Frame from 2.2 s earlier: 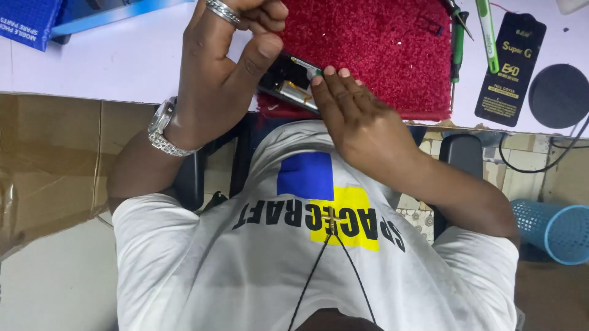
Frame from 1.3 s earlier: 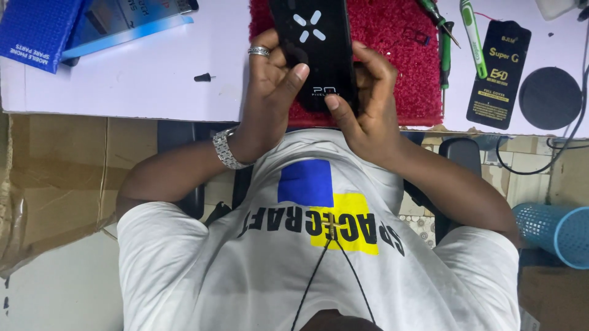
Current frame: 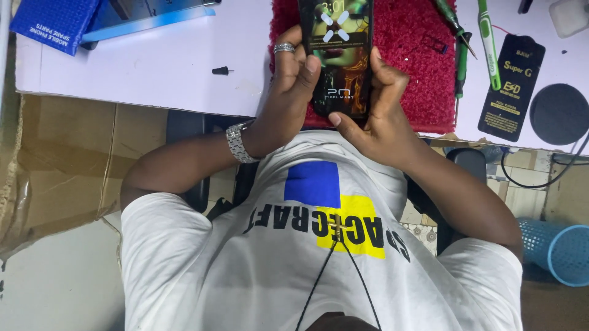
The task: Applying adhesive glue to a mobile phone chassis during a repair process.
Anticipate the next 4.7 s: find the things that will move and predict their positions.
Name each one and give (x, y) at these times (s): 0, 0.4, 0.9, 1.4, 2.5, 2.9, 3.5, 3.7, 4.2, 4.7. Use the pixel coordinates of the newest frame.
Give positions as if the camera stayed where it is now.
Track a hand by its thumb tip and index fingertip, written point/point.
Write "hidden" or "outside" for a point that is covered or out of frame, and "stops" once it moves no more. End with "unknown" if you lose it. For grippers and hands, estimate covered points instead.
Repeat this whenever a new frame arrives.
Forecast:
black smartphone with open back: (337, 48) (338, 49) (362, 48) (328, 84) (339, 85) (358, 67) (340, 78) (350, 91) (345, 101) (345, 104)
left hand: (314, 61)/(310, 27) (315, 63)/(313, 27) (334, 105)/(325, 32) (261, 46)/(302, 16) (338, 131)/(336, 40) (353, 111)/(344, 69) (340, 95)/(329, 68) (347, 103)/(340, 80) (350, 115)/(345, 92) (348, 117)/(345, 91)
right hand: (333, 116)/(378, 54) (331, 117)/(379, 50) (354, 103)/(387, 60) (335, 104)/(345, 96) (377, 119)/(373, 100) (378, 119)/(381, 93) (419, 52)/(427, 65) (436, 41)/(446, 27) (413, 95)/(435, 95) (432, 109)/(433, 104)

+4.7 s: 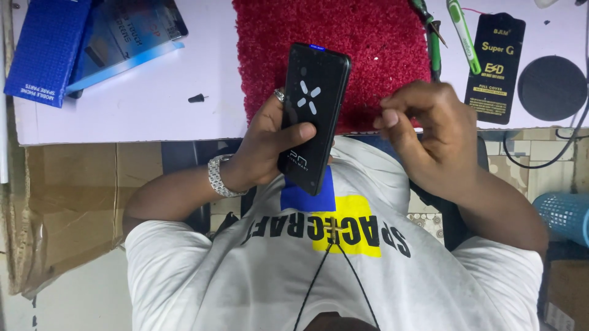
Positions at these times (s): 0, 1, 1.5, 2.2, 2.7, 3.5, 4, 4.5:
black smartphone with open back: (311, 116) (331, 120) (354, 112) (329, 122) (328, 155) (344, 159) (333, 142) (328, 159)
left hand: (312, 130)/(311, 103) (314, 139)/(317, 110) (318, 132)/(321, 110) (313, 139)/(306, 101) (308, 166)/(318, 146) (331, 158)/(337, 140) (325, 133)/(327, 123) (315, 156)/(318, 142)
right hand: (391, 112)/(392, 107) (332, 140)/(322, 122) (363, 125)/(339, 109) (338, 143)/(340, 126) (316, 168)/(321, 145) (386, 115)/(376, 114) (374, 90)/(375, 89) (352, 95)/(347, 85)

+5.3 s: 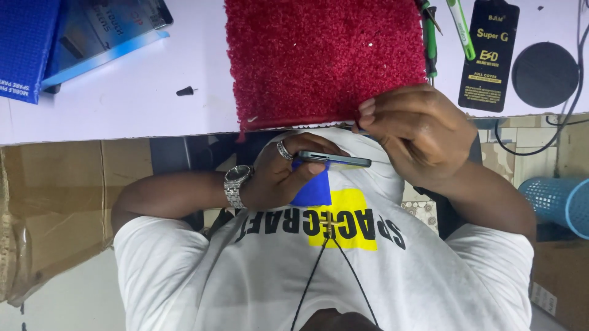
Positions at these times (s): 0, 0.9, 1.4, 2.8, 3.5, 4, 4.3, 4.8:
black smartphone with open back: (333, 161) (331, 154) (328, 152) (348, 162) (340, 152) (338, 151) stops
small black SIM tray: (354, 127) hidden hidden hidden (354, 136) (339, 131) (340, 135) (343, 138)
left hand: (321, 162)/(337, 150) (330, 162)/(333, 145) (329, 161)/(333, 143) (337, 167)/(342, 153) (332, 158)/(337, 140) (331, 156)/(338, 138) (331, 157)/(340, 133) (328, 155)/(335, 135)
right hand: (363, 123)/(367, 122) (341, 149)/(349, 140) (338, 156)/(363, 145) (368, 163)/(334, 145) (354, 145)/(377, 137) (342, 141)/(360, 140) (344, 142)/(363, 137) (352, 143)/(366, 145)

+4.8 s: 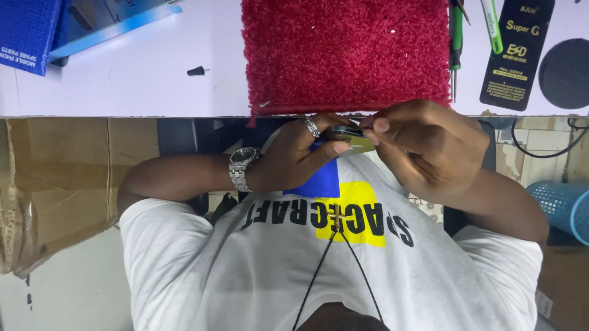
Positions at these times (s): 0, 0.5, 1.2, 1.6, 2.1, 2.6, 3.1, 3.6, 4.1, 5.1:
black smartphone with open back: (352, 140) (357, 144) (321, 103) (301, 83) (297, 81) (299, 77) (315, 75) (310, 74) (305, 79) (287, 73)
small black SIM tray: (362, 128) (397, 141) (336, 91) (295, 69) (287, 73) (279, 78) (274, 78) (278, 57) (282, 80) hidden
left hand: (343, 145)/(351, 125) (341, 148)/(352, 131) (311, 110)/(316, 91) (289, 96)/(286, 69) (296, 92)/(298, 64) (298, 87)/(293, 59) (298, 84)/(297, 53) (294, 83)/(293, 59) (295, 88)/(294, 66) (298, 84)/(293, 57)
right hand: (371, 133)/(386, 136) (413, 142)/(434, 139) (356, 86)/(378, 88) (310, 57)/(320, 55) (320, 53)/(288, 69) (288, 83)/(259, 49) (285, 54)/(267, 63) (310, 30)/(312, 18) (317, 48)/(287, 62) (282, 63)/(278, 71)

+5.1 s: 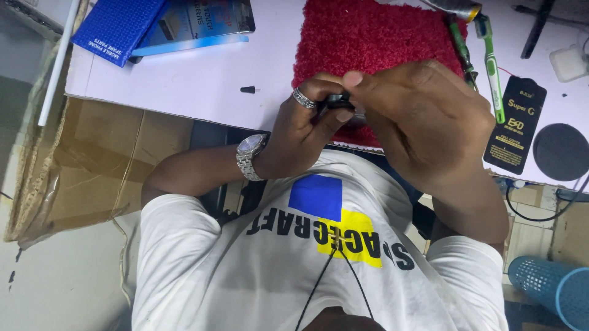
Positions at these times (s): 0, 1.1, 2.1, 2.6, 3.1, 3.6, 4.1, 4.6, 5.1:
black smartphone with open back: (341, 103) (334, 96) (362, 100) (378, 98) (354, 127) (357, 132) (367, 106) (337, 63) (352, 74)
left hand: (348, 113)/(348, 91) (341, 105)/(346, 88) (351, 110)/(354, 90) (338, 119)/(364, 94) (303, 119)/(320, 99) (326, 105)/(328, 87) (305, 94)/(323, 57) (279, 38)/(318, 15) (314, 50)/(333, 21)
right hand: (356, 91)/(350, 97) (343, 115)/(348, 98) (314, 122)/(369, 110) (349, 130)/(386, 80) (363, 164)/(318, 104) (361, 166)/(320, 117) (374, 149)/(361, 85) (329, 103)/(372, 15) (337, 113)/(371, 34)

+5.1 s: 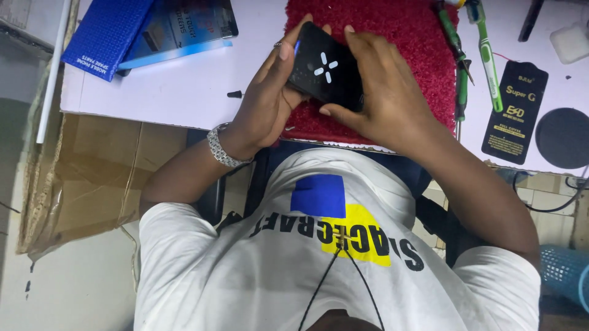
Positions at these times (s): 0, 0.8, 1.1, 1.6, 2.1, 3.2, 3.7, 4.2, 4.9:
black smartphone with open back: (331, 72) (404, 70) (407, 69) (425, 79) (418, 78) (374, 59) (337, 51) (335, 51) (359, 63)
left hand: (285, 51)/(309, 19) (413, 122)/(436, 22) (418, 116)/(438, 21) (436, 128)/(463, 37) (419, 125)/(455, 38) (349, 80)/outside (304, 70)/outside (302, 68)/outside (338, 99)/(390, 21)
right hand: (322, 111)/(348, 29) (383, 119)/(400, 50) (387, 115)/(403, 51) (389, 126)/(402, 79) (422, 112)/(441, 63) (337, 117)/(395, 41) (310, 93)/(362, 43) (307, 96)/(365, 43) (326, 106)/(383, 50)

